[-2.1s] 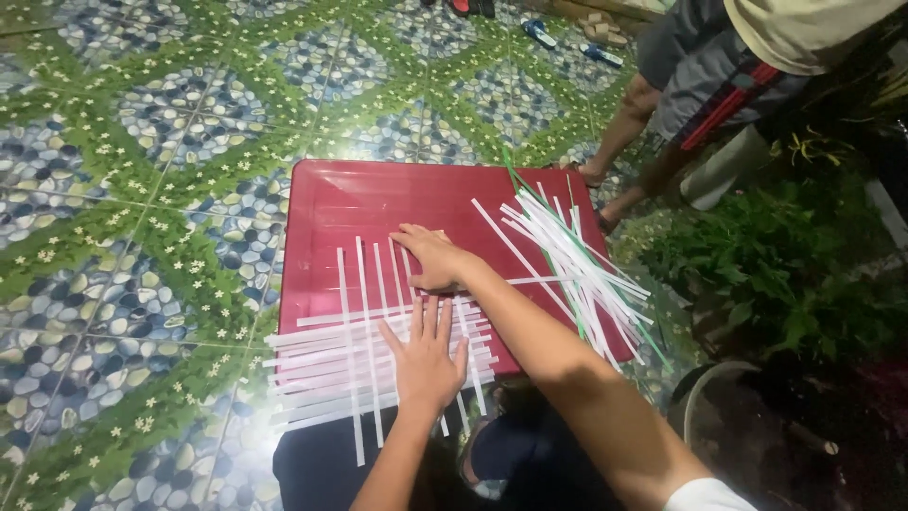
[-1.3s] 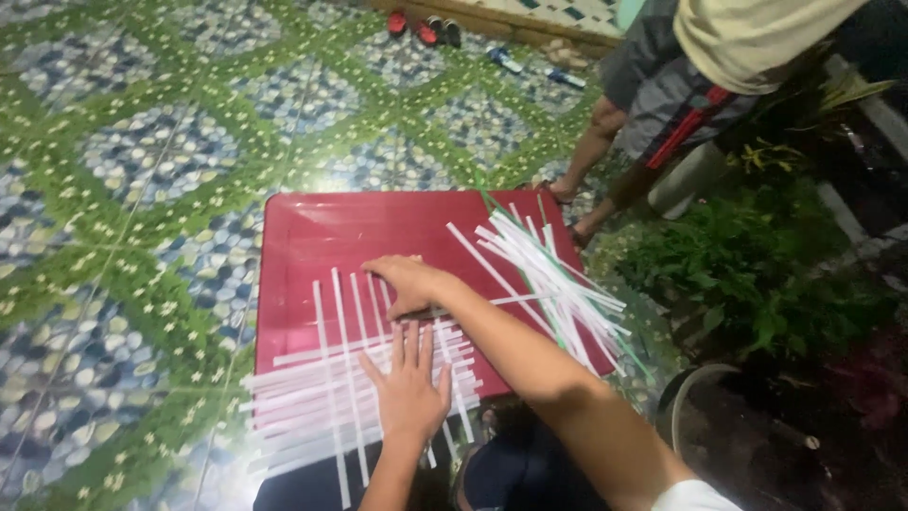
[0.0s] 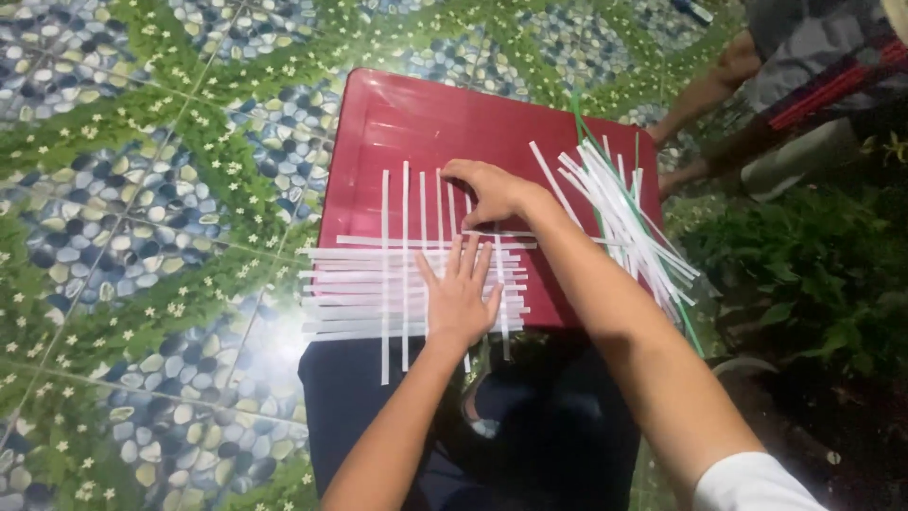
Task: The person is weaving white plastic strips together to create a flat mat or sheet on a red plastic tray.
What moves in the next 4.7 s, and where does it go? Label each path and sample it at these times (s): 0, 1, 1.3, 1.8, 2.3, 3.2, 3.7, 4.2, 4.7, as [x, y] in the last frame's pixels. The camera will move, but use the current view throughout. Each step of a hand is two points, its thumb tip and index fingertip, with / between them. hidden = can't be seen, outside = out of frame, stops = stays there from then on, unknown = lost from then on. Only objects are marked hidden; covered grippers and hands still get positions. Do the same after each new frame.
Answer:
left hand: [503, 286]/[490, 245] [499, 285]/[489, 245] [500, 285]/[489, 246] [500, 285]/[489, 246] [501, 285]/[489, 246] [500, 284]/[488, 245] [499, 285]/[488, 251] [477, 273]/[460, 242] [446, 268]/[419, 235]
right hand: [469, 226]/[443, 175] [463, 232]/[439, 160] [462, 232]/[440, 157] [463, 230]/[442, 165] [463, 228]/[458, 196] [468, 222]/[459, 210] [467, 229]/[461, 207] stops

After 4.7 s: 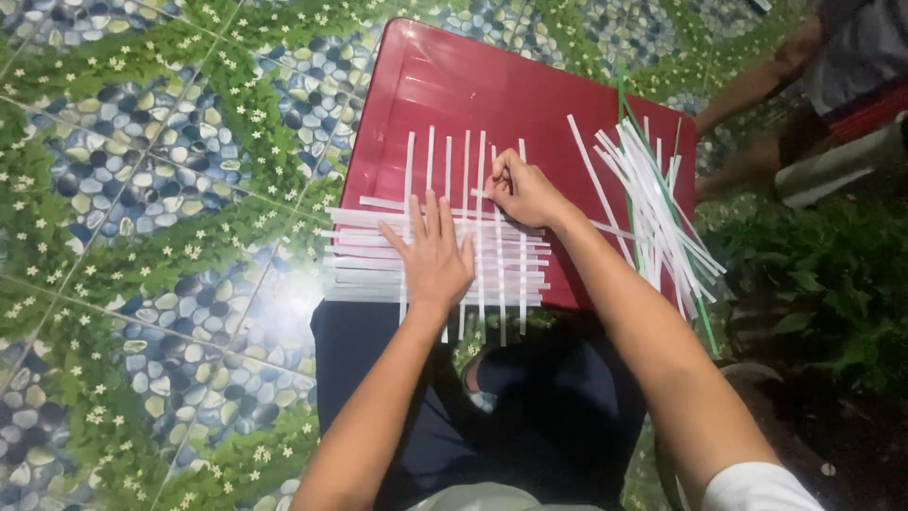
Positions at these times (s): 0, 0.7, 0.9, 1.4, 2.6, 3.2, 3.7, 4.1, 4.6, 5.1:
white plastic strip: [556, 216] [551, 211] [550, 212] [545, 218] [542, 214] [543, 218] [545, 216] [544, 216] [544, 210] [540, 202]
left hand: [468, 236]/[445, 199] [467, 232]/[466, 197] [464, 235]/[460, 200] [462, 237]/[463, 199] [467, 237]/[457, 197] [470, 236]/[459, 193] [470, 235]/[456, 193] [466, 239]/[450, 200] stops
right hand: [493, 196]/[495, 177] [492, 198]/[496, 171] [489, 202]/[496, 173] [489, 205]/[487, 181] [454, 175]/[444, 121] [451, 167]/[447, 117] [465, 198]/[455, 146] [466, 193]/[458, 154] [464, 195]/[466, 164] [466, 200]/[456, 144]

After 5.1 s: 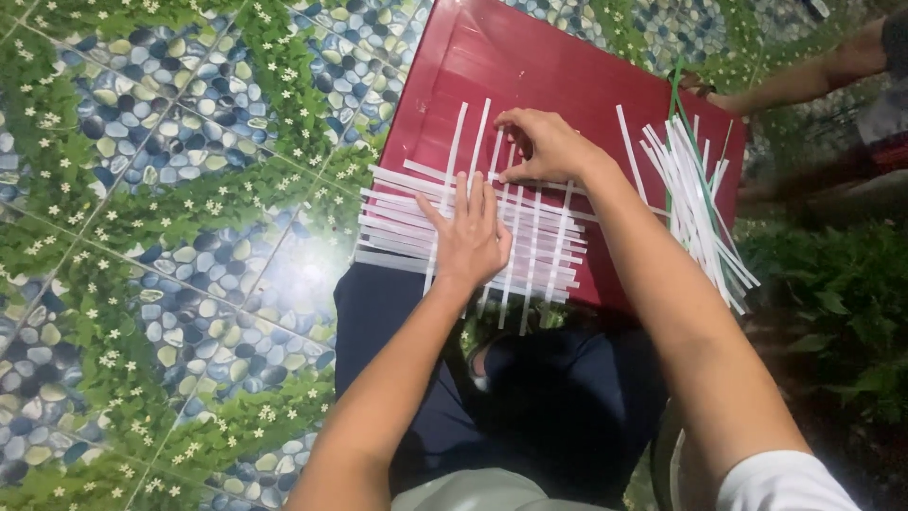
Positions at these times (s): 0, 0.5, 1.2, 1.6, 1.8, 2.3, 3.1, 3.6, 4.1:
white plastic strip: [582, 193] [577, 193] [578, 199] [572, 192] [569, 191] [562, 194] [556, 189] [553, 186] [548, 181]
left hand: [495, 223]/[488, 183] [495, 224]/[488, 183] [495, 224]/[488, 183] [493, 222]/[481, 174] [495, 223]/[481, 178] [496, 223]/[485, 183] [448, 186]/[432, 145] [445, 197]/[433, 158] [444, 197]/[434, 156]
right hand: [503, 183]/[499, 123] [501, 182]/[506, 177] [501, 181]/[503, 177] [502, 177]/[504, 158] [500, 181]/[508, 148] [500, 183]/[505, 143] [477, 177]/[475, 162] [471, 165]/[467, 162] [463, 162]/[459, 157]

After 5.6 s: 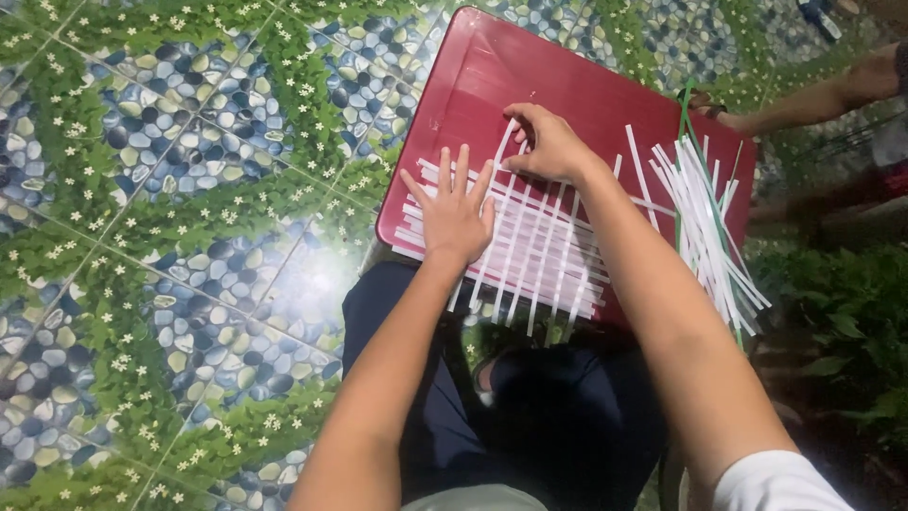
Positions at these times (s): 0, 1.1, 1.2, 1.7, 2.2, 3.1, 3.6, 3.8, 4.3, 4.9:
white plastic strip: [585, 186] [575, 197] [573, 197] [567, 195] [560, 193] [557, 207] [558, 208] stops
right hand: [510, 170]/[511, 113] [583, 204]/[571, 180] [581, 204]/[567, 184] [574, 201]/[567, 187] [565, 199]/[565, 197] [534, 208]/[541, 194] [541, 205]/[540, 200] [542, 205]/[540, 201] [550, 205]/[541, 200] [537, 214]/[543, 197]

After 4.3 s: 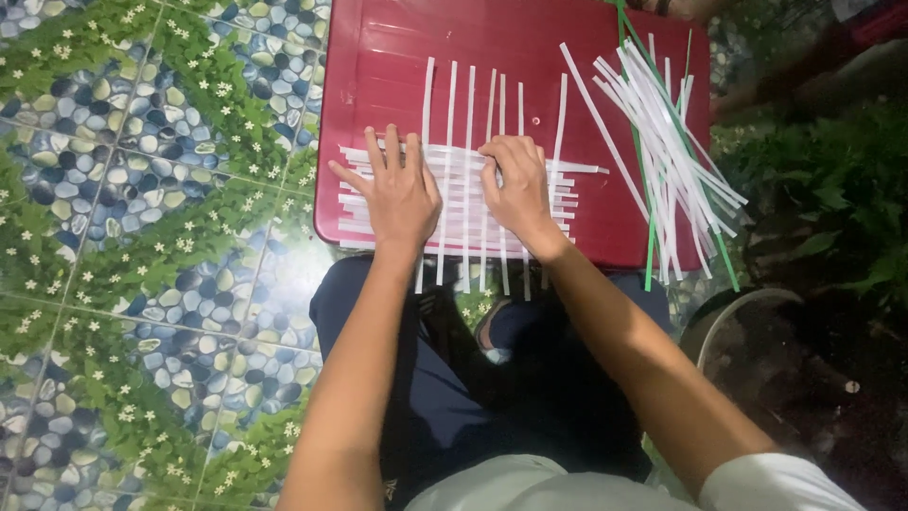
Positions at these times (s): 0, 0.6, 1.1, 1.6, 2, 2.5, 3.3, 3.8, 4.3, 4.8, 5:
white plastic strip: [504, 158] [508, 157] [513, 155] [512, 154] [496, 152] [491, 154] [488, 152] stops
left hand: [420, 166]/[413, 137] [422, 171]/[416, 135] [421, 170]/[415, 132] [483, 183]/[473, 142] [483, 184]/[471, 144] [474, 184]/[459, 144] [473, 185]/[453, 137] [474, 187]/[450, 145] stops
right hand: [491, 157]/[480, 154] [481, 170]/[482, 149] [482, 185]/[508, 145] [497, 182]/[531, 148] [494, 187]/[512, 154] [495, 188]/[508, 154] [497, 186]/[505, 148] [495, 186]/[505, 149] stops

